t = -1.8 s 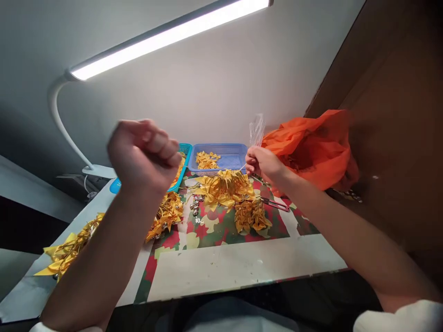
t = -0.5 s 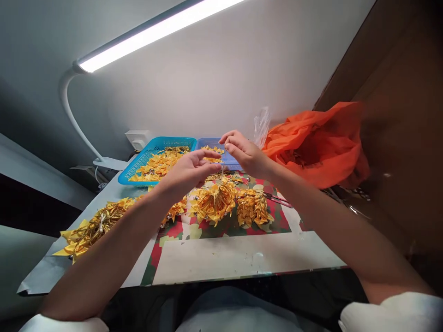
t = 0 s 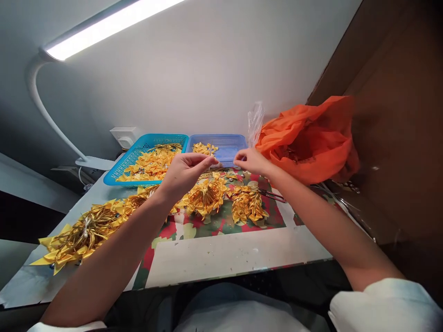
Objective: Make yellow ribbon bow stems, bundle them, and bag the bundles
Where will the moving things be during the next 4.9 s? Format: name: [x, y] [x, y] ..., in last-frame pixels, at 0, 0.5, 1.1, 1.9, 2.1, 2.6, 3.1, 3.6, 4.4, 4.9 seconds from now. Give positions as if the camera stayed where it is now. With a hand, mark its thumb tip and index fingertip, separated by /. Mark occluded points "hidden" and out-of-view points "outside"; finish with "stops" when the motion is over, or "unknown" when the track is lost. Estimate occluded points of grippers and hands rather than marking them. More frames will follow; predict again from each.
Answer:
bundle of yellow ribbon bows on a white tie: [206, 196] [205, 197] [205, 195] [207, 195] [207, 195] [208, 197] [207, 198] [205, 196] [204, 184] [203, 184]
left hand: [217, 160]/[218, 166] [214, 157]/[216, 167] [223, 160]/[223, 168] [222, 165]/[218, 173] [225, 165]/[223, 173] [230, 173]/[227, 182] [230, 173]/[227, 180] [229, 171]/[224, 179] [211, 152]/[210, 161] unknown
right hand: [232, 161]/[234, 166] [227, 175]/[230, 174] [228, 162]/[230, 164] [235, 158]/[242, 166] [237, 154]/[240, 162] [231, 156]/[230, 160] [239, 164]/[234, 165] [235, 173]/[238, 176] [236, 189]/[236, 188] [234, 186]/[231, 186]

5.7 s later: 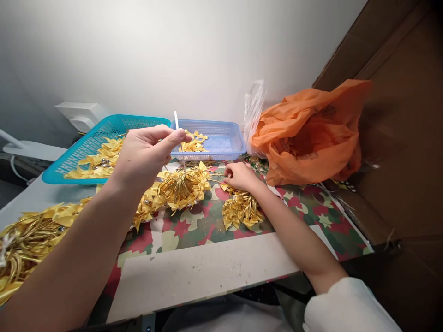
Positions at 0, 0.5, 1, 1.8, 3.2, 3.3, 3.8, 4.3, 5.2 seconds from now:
bundle of yellow ribbon bows on a white tie: [183, 186] [184, 186] [185, 187] [190, 196] [193, 203] [193, 203] [199, 199] [195, 196] [193, 193]
small cluster of yellow ribbon bows: hidden [238, 163] [269, 183] [239, 160] [222, 180] [222, 180] [221, 181] hidden hidden
left hand: [188, 132]/[189, 143] [190, 134]/[187, 151] [190, 136]/[192, 145] [216, 160]/[205, 176] [232, 181]/[211, 188] [231, 182]/[212, 188] [220, 174]/[213, 187] [210, 166]/[202, 175] [192, 141]/[201, 145]
right hand: [226, 180]/[225, 178] [241, 154]/[235, 158] [249, 173]/[250, 173] [249, 151]/[249, 153] [228, 174]/[225, 176] [228, 174]/[224, 176] [224, 172]/[225, 170] [213, 172]/[213, 173] [219, 164]/[222, 172]

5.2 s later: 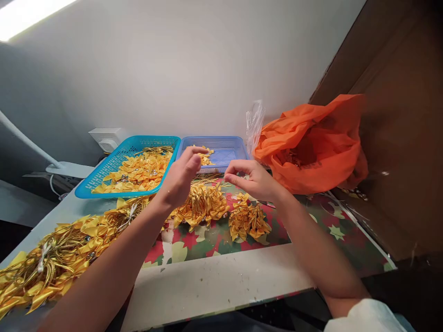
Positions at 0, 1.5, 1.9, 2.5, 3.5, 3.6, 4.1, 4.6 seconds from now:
bundle of yellow ribbon bows on a white tie: [201, 204] [205, 200] [205, 180] [204, 177] [201, 184] [200, 187] [204, 194] [202, 188]
left hand: [200, 157]/[208, 160] [212, 173]/[199, 185] [172, 141]/[157, 160] [192, 158]/[160, 160] [198, 167]/[183, 163] [202, 167]/[183, 163] [213, 174]/[189, 173] [207, 166]/[183, 170]
right hand: [224, 177]/[227, 184] [215, 168]/[216, 174] [232, 171]/[235, 177] [224, 167]/[226, 174] [222, 164]/[224, 170] [220, 166]/[222, 172] [215, 171]/[218, 176] [215, 187]/[219, 183]

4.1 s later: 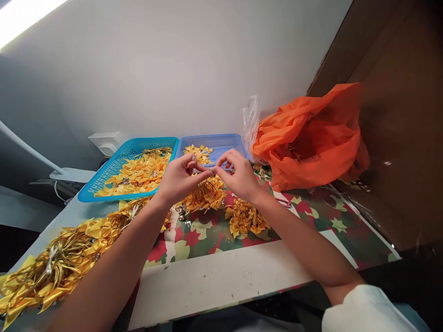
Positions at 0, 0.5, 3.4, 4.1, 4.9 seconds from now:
bundle of yellow ribbon bows on a white tie: [204, 193] [200, 186] [201, 191] [203, 202] [199, 205]
small cluster of yellow ribbon bows: hidden hidden [263, 218] [246, 195] [231, 189]
left hand: [211, 172]/[187, 172] [204, 165]/[181, 170] [209, 171]/[193, 176] [216, 177]/[202, 183] [217, 183]/[210, 188]
right hand: [213, 169]/[217, 174] [214, 185]/[219, 181] [254, 207]/[254, 211] [228, 183]/[237, 175] [214, 184]/[220, 180]

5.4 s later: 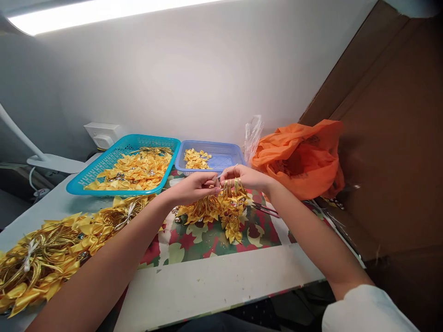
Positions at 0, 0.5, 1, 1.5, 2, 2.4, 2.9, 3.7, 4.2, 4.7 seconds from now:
bundle of yellow ribbon bows on a white tie: [204, 207] [207, 205] [207, 206] [208, 207] [207, 206] [206, 207] [206, 206] [209, 198] [204, 200] [207, 202]
small cluster of yellow ribbon bows: hidden hidden hidden hidden hidden hidden hidden [240, 205] [240, 205] [241, 185]
left hand: [221, 189]/[213, 193] [220, 182]/[210, 186] [225, 183]/[211, 183] [222, 190]/[212, 185] [226, 188]/[208, 182] [225, 188]/[209, 181] [226, 191]/[208, 182] [219, 178]/[215, 178] [218, 178]/[204, 180] [221, 181]/[210, 184]
right hand: [220, 187]/[222, 185] [222, 185]/[220, 181] [220, 187]/[218, 183] [222, 187]/[219, 182] [224, 186]/[225, 177] [222, 193]/[221, 192] [223, 184]/[223, 187] [227, 173]/[228, 179] [234, 198]/[235, 191] [242, 176]/[242, 177]

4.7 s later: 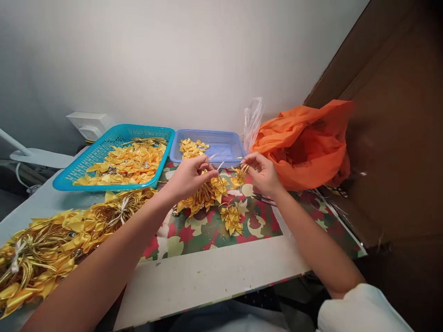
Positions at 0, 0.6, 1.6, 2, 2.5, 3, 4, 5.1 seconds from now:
bundle of yellow ribbon bows on a white tie: [204, 195] [204, 196] [206, 196] [209, 194] [208, 193] [212, 186] [207, 191] [205, 198]
small bunch of yellow ribbon bows: [232, 218] [232, 218] [232, 218] [232, 218] [232, 218] [232, 218] [231, 218] [234, 189]
small cluster of yellow ribbon bows: [239, 176] [235, 185] [226, 177] hidden hidden hidden hidden hidden
left hand: [219, 172]/[207, 176] [220, 173]/[205, 175] [221, 175]/[206, 175] [217, 172]/[208, 174] [220, 171]/[207, 171] [214, 163]/[201, 170] [218, 168]/[198, 170] [225, 182]/[219, 186]
right hand: [240, 166]/[241, 167] [224, 168]/[222, 168] [220, 167]/[218, 166] [218, 170]/[213, 167] [220, 169]/[215, 165] [237, 163]/[233, 166] [231, 207]/[225, 209] [235, 176]/[232, 178]

